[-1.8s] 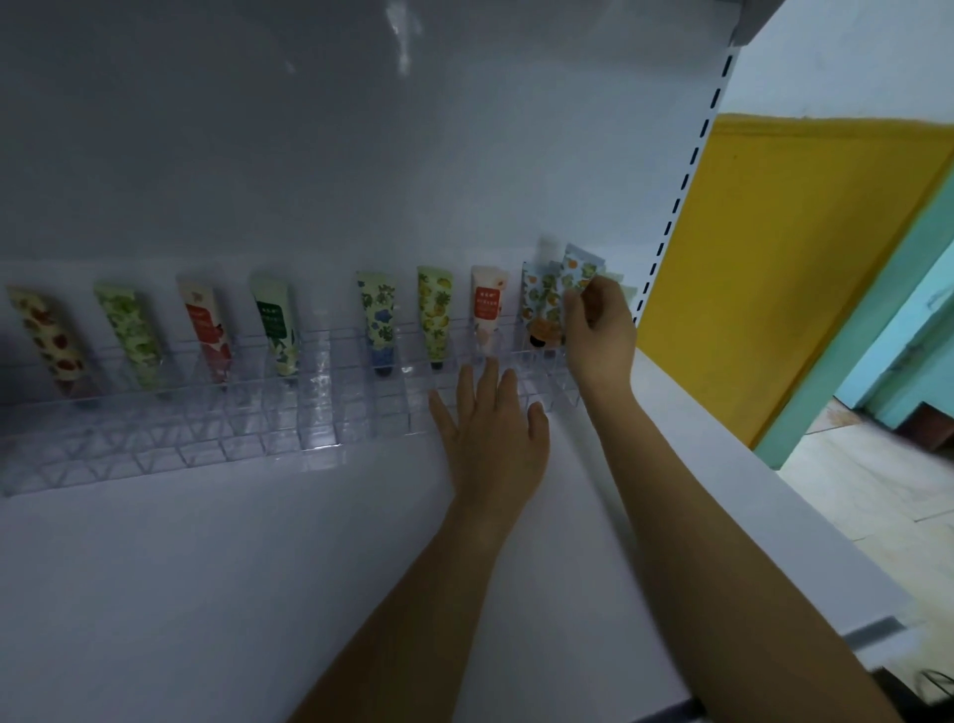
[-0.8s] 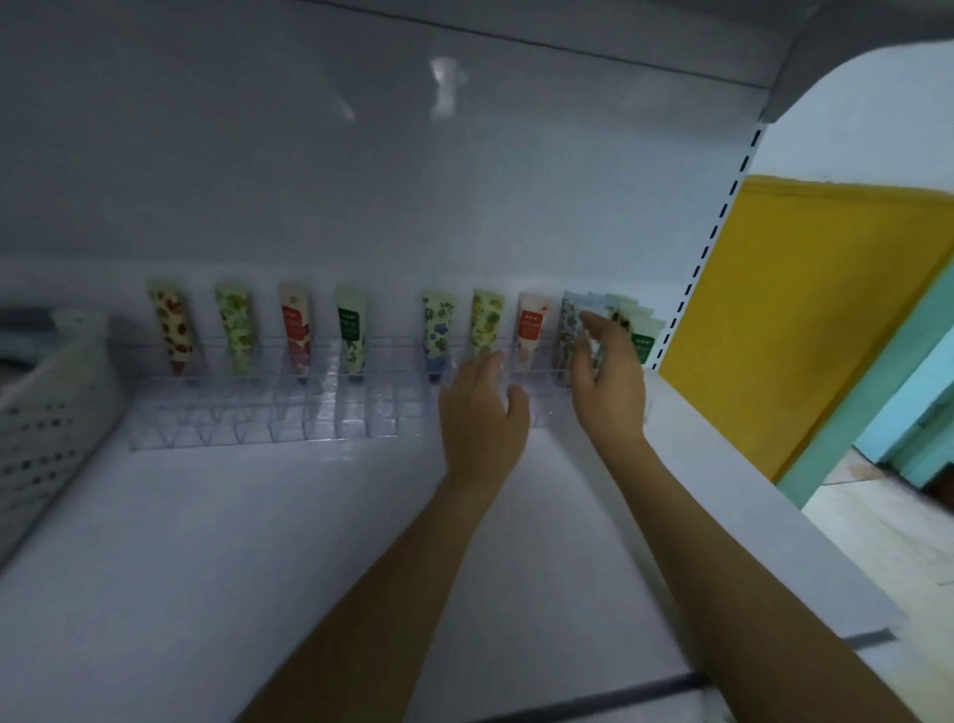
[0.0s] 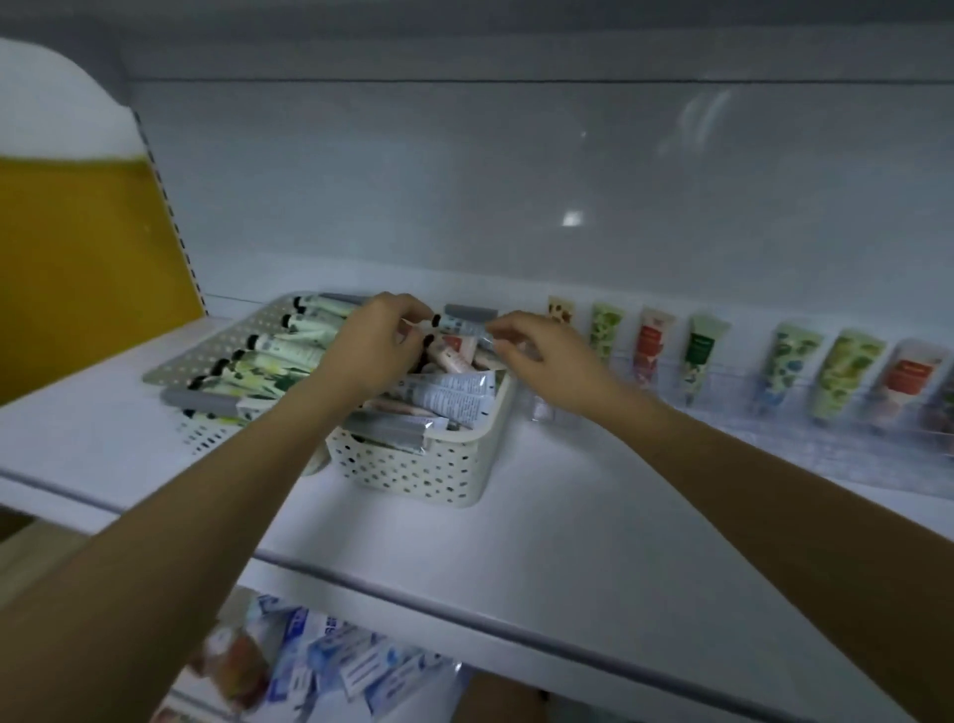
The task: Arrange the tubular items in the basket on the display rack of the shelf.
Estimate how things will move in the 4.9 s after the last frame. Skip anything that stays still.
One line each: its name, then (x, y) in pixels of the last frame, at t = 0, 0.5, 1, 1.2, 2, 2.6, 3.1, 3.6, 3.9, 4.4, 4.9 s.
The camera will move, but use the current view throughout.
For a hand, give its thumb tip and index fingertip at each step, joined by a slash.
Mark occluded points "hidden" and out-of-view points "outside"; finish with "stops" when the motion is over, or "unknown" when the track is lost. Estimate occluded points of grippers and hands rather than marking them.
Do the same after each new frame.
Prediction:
light blue tube with orange fruit print: (455, 382) (461, 375) (574, 319) (674, 357) outside outside outside outside outside outside outside
light blue tube with orange fruit print: (444, 401) (449, 403) (453, 317) (561, 316) outside outside outside outside outside outside outside
left hand: (416, 322)/(428, 305) (428, 396)/(446, 363) (436, 314)/(458, 314) (551, 312)/(578, 309) (949, 471)/outside outside outside outside outside outside outside/(925, 453)
right hand: (494, 340)/(482, 322) (464, 373)/(456, 352) (590, 279)/(585, 274) (665, 306)/(655, 316) outside outside outside outside outside outside outside

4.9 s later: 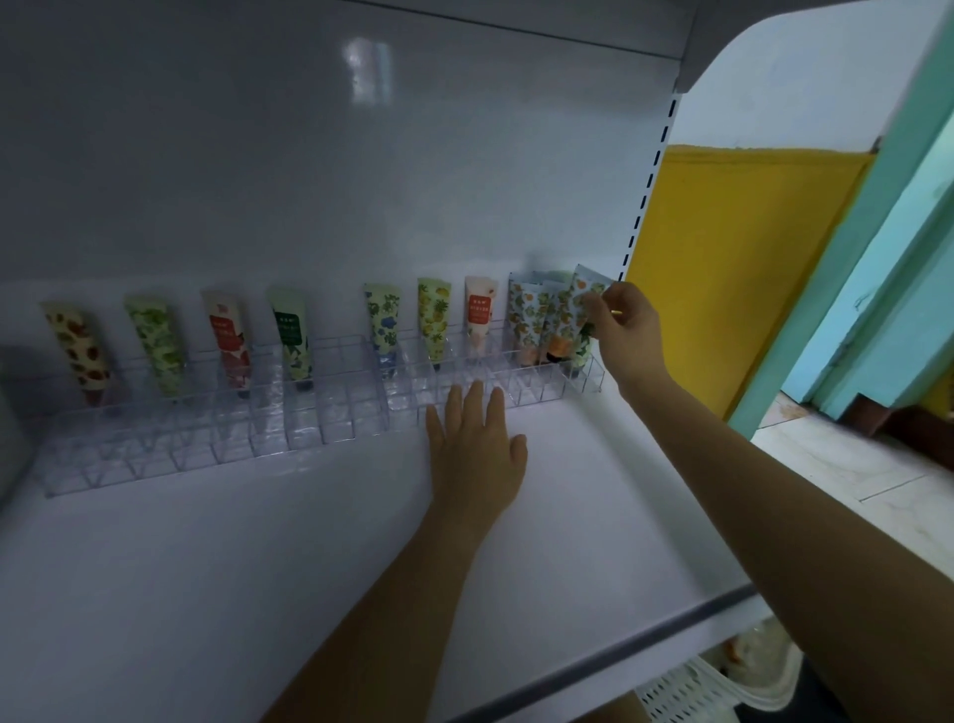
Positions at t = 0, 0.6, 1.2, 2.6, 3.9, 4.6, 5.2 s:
light blue tube with orange fruit print: (575, 310) (544, 330) (542, 341) stops
light blue tube with orange fruit print: hidden hidden hidden outside (572, 307) (578, 319) (571, 334)
pink tube with red label: hidden hidden hidden outside (603, 434) stops
left hand: (517, 423)/(494, 374) (515, 423)/(494, 373) (272, 399)/(284, 361) outside (569, 278)/(568, 253) (578, 303)/(572, 287) (565, 306)/(556, 282)
right hand: (589, 294)/(595, 306) (555, 310)/(561, 304) (329, 306)/(324, 271) outside (603, 400)/(639, 424) (600, 401)/(608, 406) (597, 401)/(606, 408)

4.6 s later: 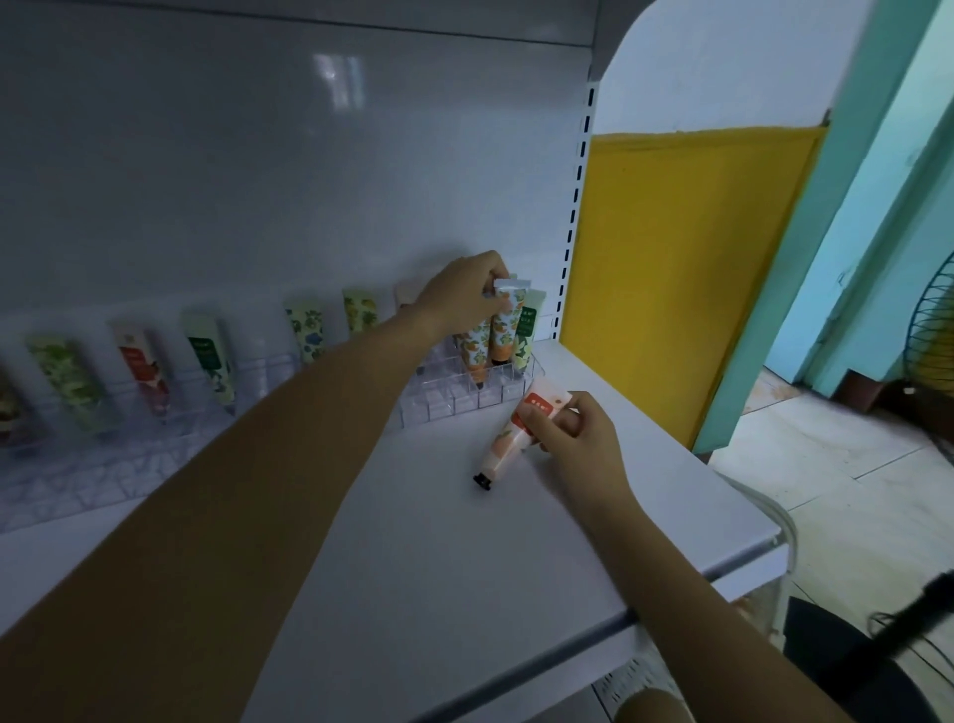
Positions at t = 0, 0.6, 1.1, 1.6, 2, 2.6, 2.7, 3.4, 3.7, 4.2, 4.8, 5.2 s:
light blue tube with orange fruit print: (507, 321) (504, 336) (491, 340) stops
pink tube with red label: (520, 432) (518, 438) (517, 436) (509, 403) (433, 291) (422, 292) (421, 291) (426, 310) (427, 323) stops
left hand: (506, 303)/(501, 288) (495, 308)/(486, 283) (484, 309)/(480, 279) (420, 454)/(428, 438) (413, 460)/(427, 437) (414, 457)/(428, 433) (413, 457)/(428, 434) (415, 457)/(428, 432) (405, 439)/(421, 421) outside outside outside
right hand: (524, 405)/(535, 408) (521, 404)/(534, 411) (547, 394)/(539, 416) (550, 371)/(552, 372) (477, 251)/(473, 257) (451, 249)/(451, 248) (450, 248)/(450, 248) (440, 272)/(442, 272) (434, 262)/(431, 254) (5, 337)/outside outside outside

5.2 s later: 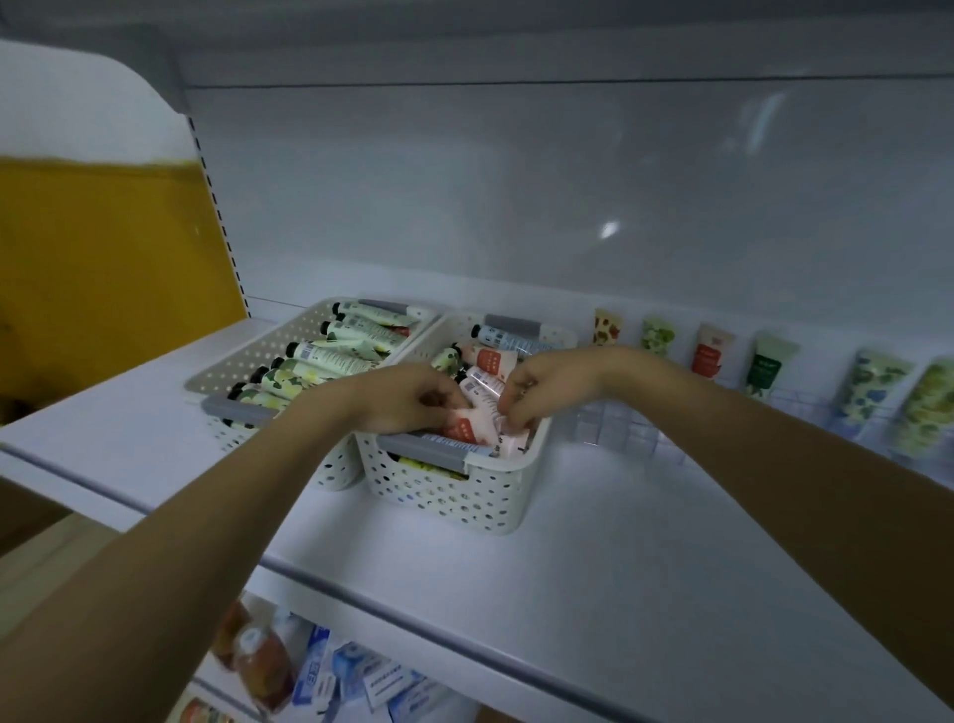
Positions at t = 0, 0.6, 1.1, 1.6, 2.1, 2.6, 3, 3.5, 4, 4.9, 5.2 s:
pink tube with red label: (490, 400) (492, 387) (713, 407) outside outside outside outside outside outside outside outside
pink tube with red label: (464, 426) (418, 330) (637, 347) (937, 515) outside outside outside outside outside outside outside
left hand: (463, 416)/(473, 421) (406, 308)/(423, 308) (669, 323)/(665, 333) outside outside outside outside outside outside outside outside
right hand: (497, 428)/(497, 421) (518, 348)/(501, 339) (721, 327)/(715, 312) outside outside outside outside outside outside outside outside

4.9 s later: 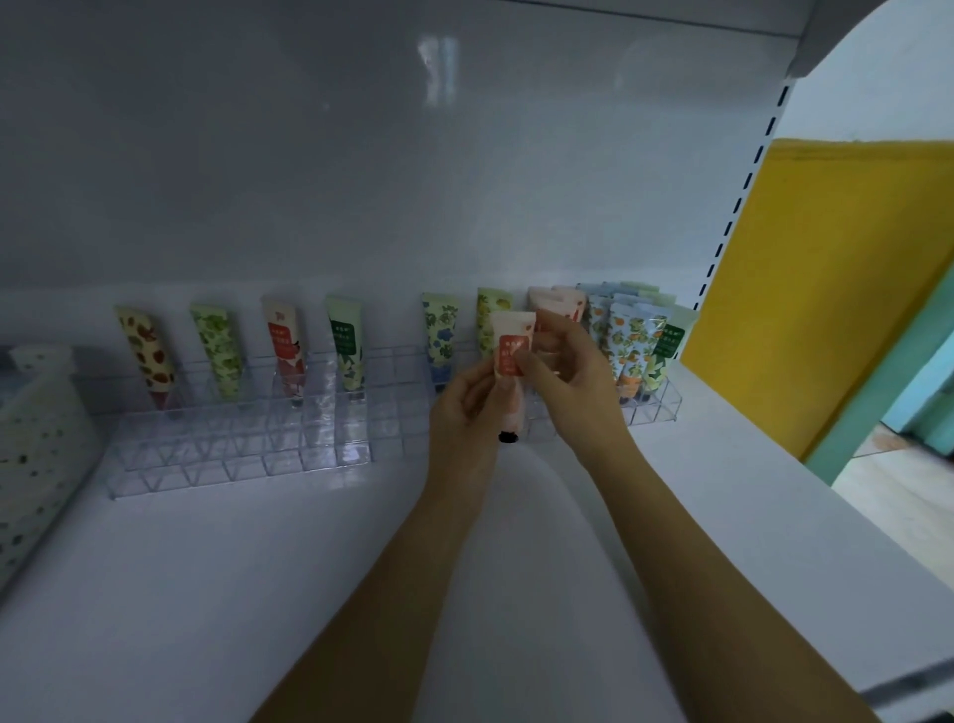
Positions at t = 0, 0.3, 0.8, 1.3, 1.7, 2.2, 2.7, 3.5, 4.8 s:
pink tube with red label: (511, 373) (613, 327) (593, 326) (571, 344) stops
light blue tube with orange fruit print: hidden hidden hidden hidden hidden hidden outside outside (481, 382)
yellow-green tube with fruit print: hidden hidden hidden hidden hidden hidden hidden outside (577, 431)
left hand: (507, 375)/(507, 355) (525, 427)/(527, 398) (524, 439)/(528, 401) (521, 441)/(526, 402) (489, 398)/(490, 373) outside outside outside (485, 388)/(485, 361)
right hand: (522, 352)/(531, 313) (632, 312)/(662, 277) (606, 321)/(626, 291) (587, 339)/(599, 301) (549, 334)/(551, 291) (72, 372)/(34, 329) outside outside (558, 415)/(572, 407)

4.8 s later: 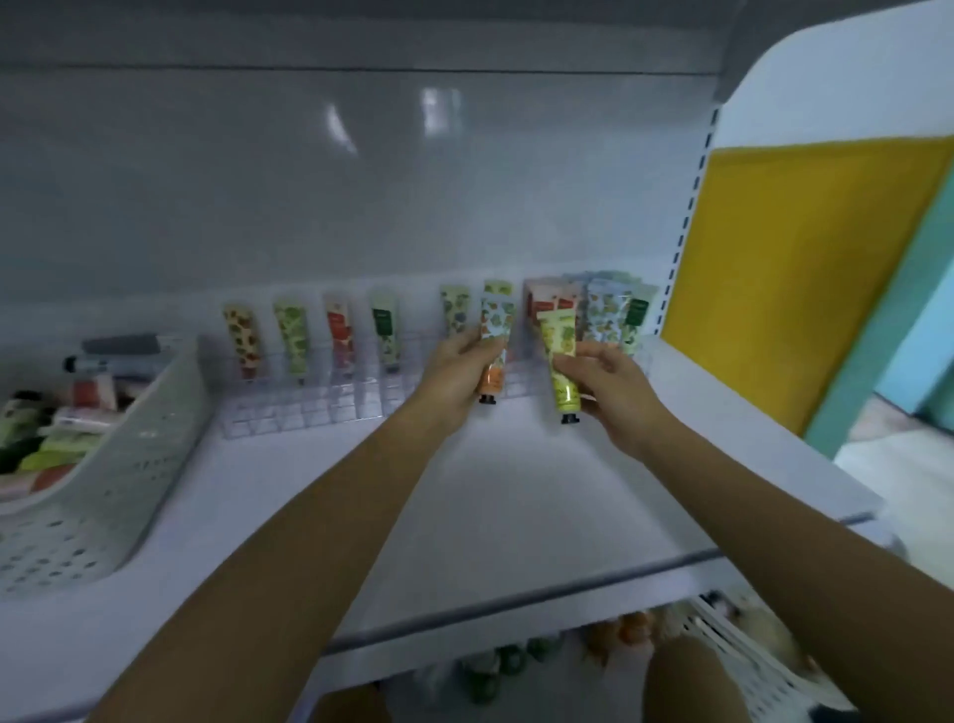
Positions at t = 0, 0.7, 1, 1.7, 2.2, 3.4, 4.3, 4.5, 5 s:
light blue tube with orange fruit print: (495, 341) (573, 350) (492, 360) (456, 353) (450, 353) (485, 366) (612, 323) (617, 326) (611, 334)
yellow-green tube with fruit print: (562, 364) (629, 388) (560, 317) (534, 291) (531, 291) (519, 308) stops
left hand: (498, 344)/(498, 326) (577, 352)/(579, 338) (496, 368)/(500, 357) (468, 356)/(465, 342) (463, 353)/(458, 338) (488, 369)/(483, 352) (506, 405)/(510, 378) (507, 401)/(511, 379) (506, 387)/(508, 375)
right hand: (551, 358)/(561, 353) (624, 379)/(640, 356) (558, 305)/(565, 301) (540, 275)/(550, 262) (535, 271)/(544, 254) (487, 356)/(492, 367) (616, 308)/(627, 296) (620, 315)/(629, 307) (628, 304)/(648, 286)

